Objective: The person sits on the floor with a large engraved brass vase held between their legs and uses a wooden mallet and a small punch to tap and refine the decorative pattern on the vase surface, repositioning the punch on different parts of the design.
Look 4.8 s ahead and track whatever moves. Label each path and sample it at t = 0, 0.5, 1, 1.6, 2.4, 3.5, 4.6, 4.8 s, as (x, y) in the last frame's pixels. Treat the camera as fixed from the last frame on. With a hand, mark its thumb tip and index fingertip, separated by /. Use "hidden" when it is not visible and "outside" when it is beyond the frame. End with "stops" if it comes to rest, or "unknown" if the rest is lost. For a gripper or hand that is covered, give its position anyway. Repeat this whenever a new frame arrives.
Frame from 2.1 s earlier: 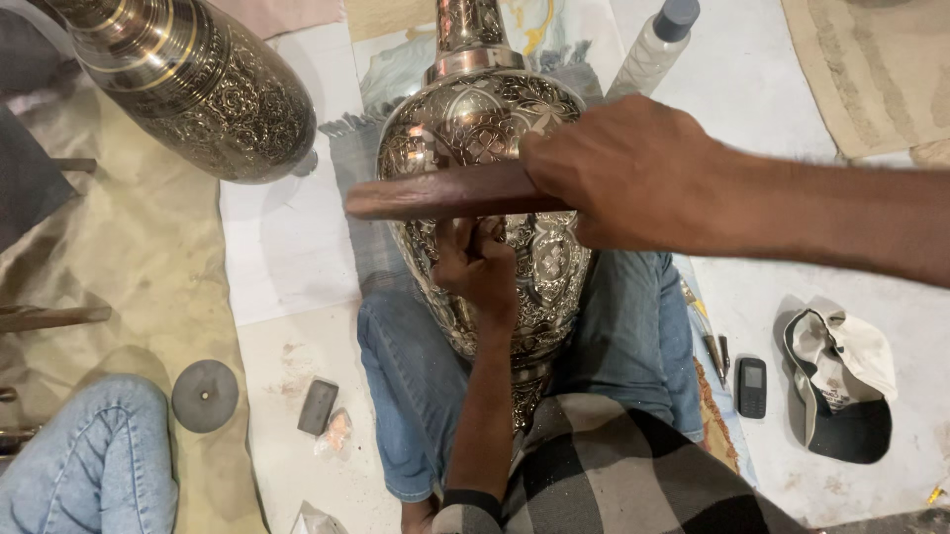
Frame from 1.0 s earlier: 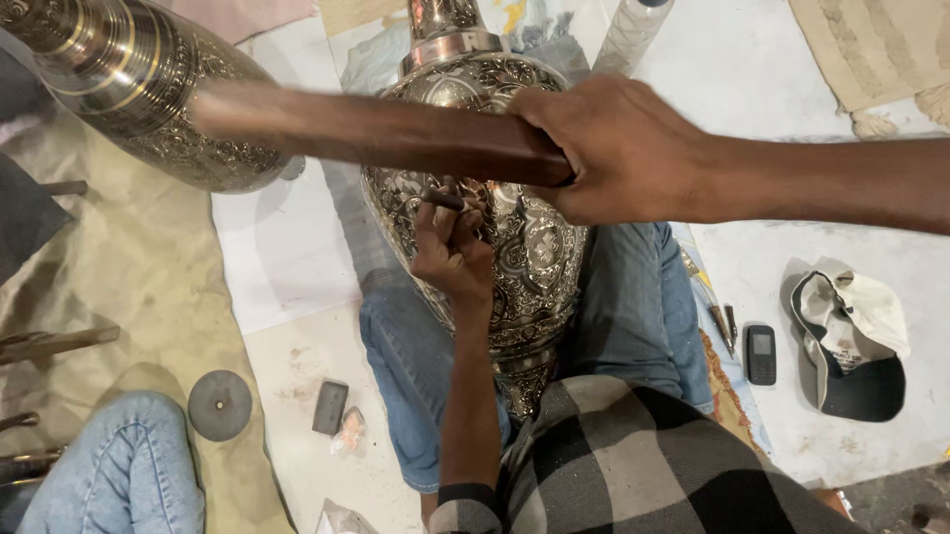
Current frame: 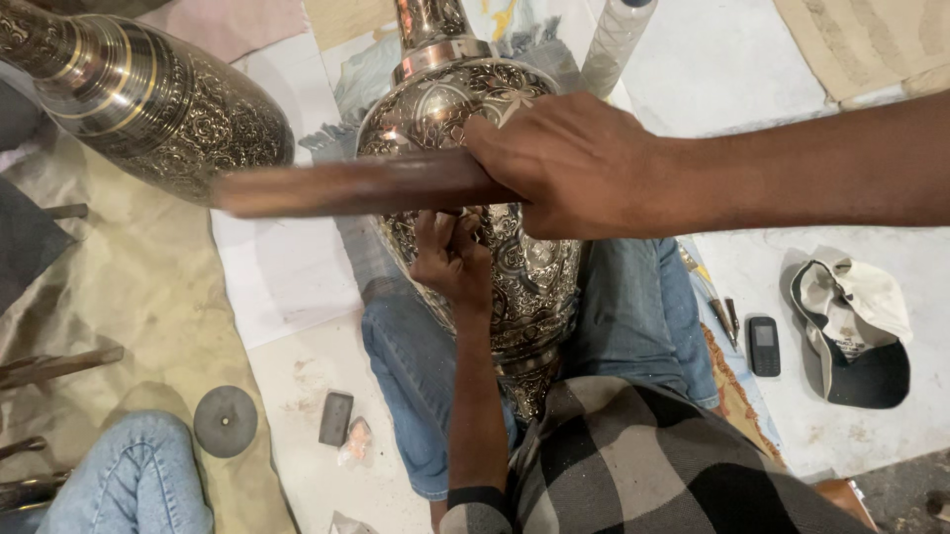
wooden mallet stick: (404, 182) (448, 182) (416, 175) (430, 181) (481, 126) (469, 151) (493, 141) (455, 95)
small metal punch: (451, 212) (456, 212) (454, 209) (455, 211) (465, 173) (474, 191) (453, 172) (455, 172)
left hand: (458, 210)/(436, 190) (461, 215)/(441, 189) (457, 205)/(447, 187) (457, 205)/(443, 183) (450, 184)/(461, 156) (459, 202)/(460, 165) (460, 174)/(440, 149) (452, 177)/(446, 153)
right hand: (543, 179)/(505, 151) (565, 178)/(529, 155) (561, 187)/(537, 151) (558, 188)/(531, 149) (609, 171)/(586, 137) (600, 155)/(577, 125) (612, 182)/(584, 148) (572, 161)/(553, 114)

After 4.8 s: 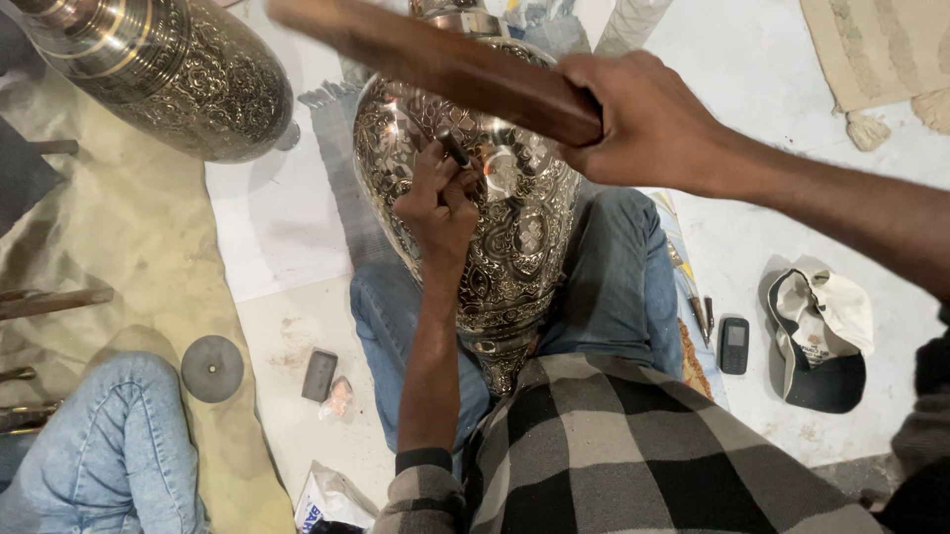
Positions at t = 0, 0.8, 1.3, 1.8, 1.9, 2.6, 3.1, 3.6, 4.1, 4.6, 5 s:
wooden mallet stick: (460, 71) (457, 120) (429, 88) (472, 99) (457, 89) (474, 72) (480, 45) (486, 109) (546, 35) (474, 121) (488, 113)
small metal punch: (454, 150) (462, 159) (461, 153) (466, 150) (467, 150) (476, 143) (468, 140) (455, 147) (470, 154) stops
left hand: (450, 154)/(446, 129) (446, 168)/(441, 129) (447, 166)/(449, 134) (449, 164)/(457, 134) (451, 161)/(464, 141) (452, 158)/(466, 122) (452, 159)/(459, 126) (452, 162)/(460, 130) (453, 163)/(464, 135) (454, 165)/(468, 139) (455, 164)/(471, 138)
right hand: (570, 151)/(557, 101) (571, 153)/(556, 105) (581, 148)/(568, 108) (592, 156)/(580, 113) (586, 151)/(575, 105) (601, 153)/(590, 110) (596, 126)/(586, 83) (604, 162)/(577, 125) (570, 141)/(574, 104) (592, 157)/(580, 120) (608, 161)/(594, 124)

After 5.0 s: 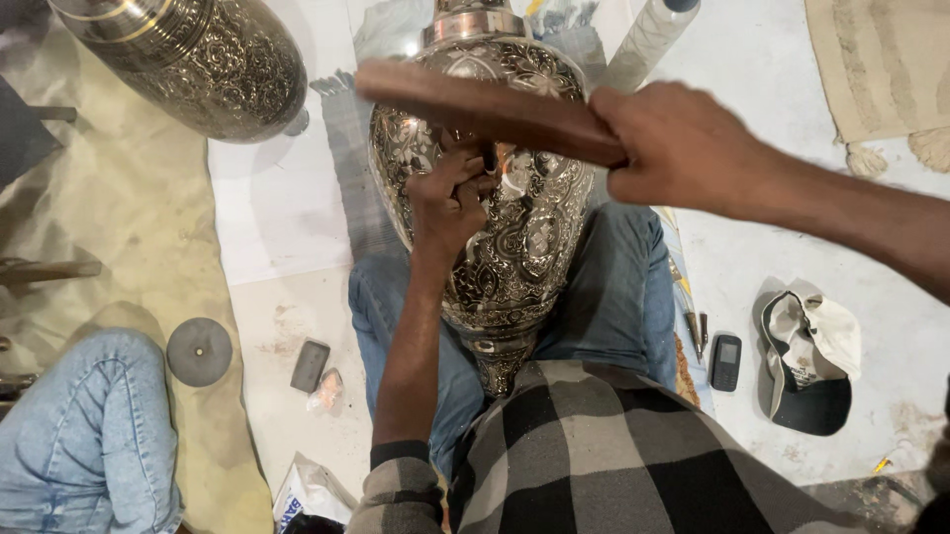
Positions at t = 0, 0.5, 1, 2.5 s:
wooden mallet stick: (505, 114) (501, 76) (510, 85) (561, 83)
small metal punch: (488, 156) (490, 151) (495, 146) (432, 124)
left hand: (466, 163)/(484, 138) (468, 164)/(491, 138) (473, 165)/(494, 135) (461, 155)/(454, 128)
right hand: (620, 171)/(609, 134) (618, 167)/(611, 128) (625, 172)/(624, 134) (593, 191)/(596, 157)

